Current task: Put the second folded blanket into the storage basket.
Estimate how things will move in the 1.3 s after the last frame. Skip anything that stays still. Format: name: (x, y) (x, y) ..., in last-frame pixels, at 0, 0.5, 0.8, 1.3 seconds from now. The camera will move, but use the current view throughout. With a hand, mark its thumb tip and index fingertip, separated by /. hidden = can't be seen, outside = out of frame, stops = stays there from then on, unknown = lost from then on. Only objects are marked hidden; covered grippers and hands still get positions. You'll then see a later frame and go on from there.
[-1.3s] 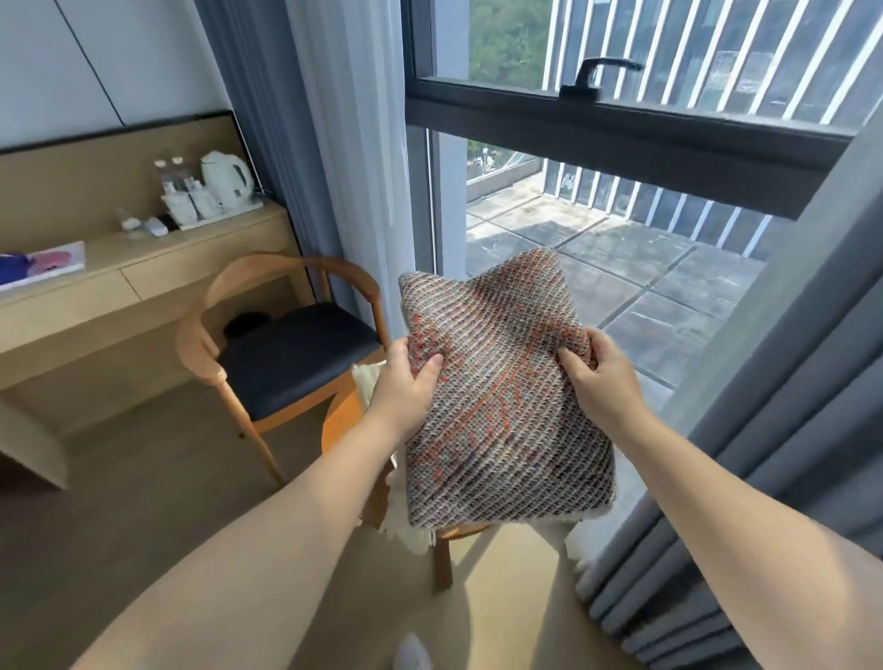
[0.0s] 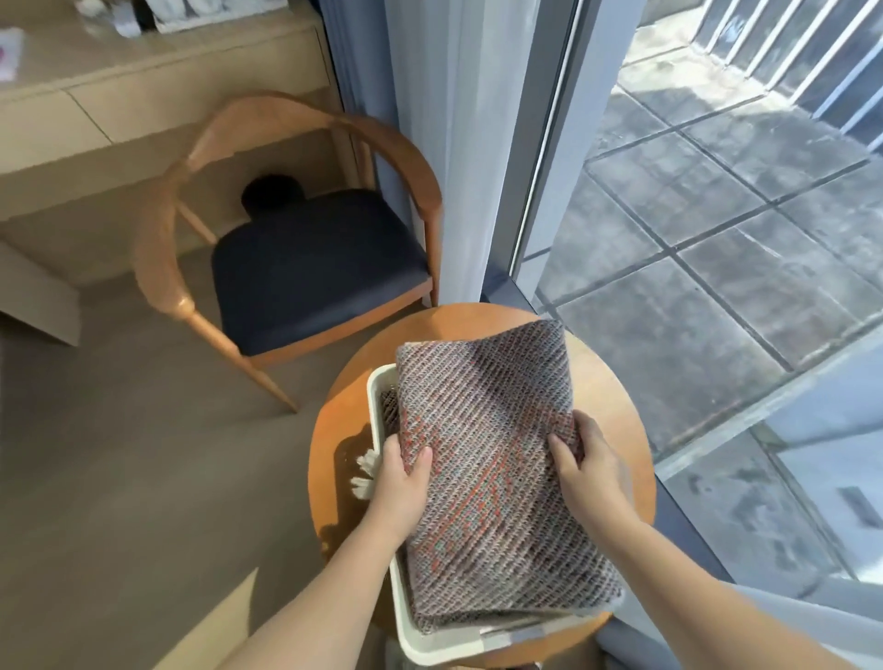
folded gray and orange knitted blanket: (497, 477) (472, 491) (477, 491) (469, 490)
left hand: (431, 443)/(416, 429) (409, 466)/(379, 421) (437, 410)/(405, 367) (457, 487)/(429, 438)
right hand: (553, 434)/(570, 408) (519, 446)/(532, 427) (464, 395)/(476, 350) (490, 471)/(513, 424)

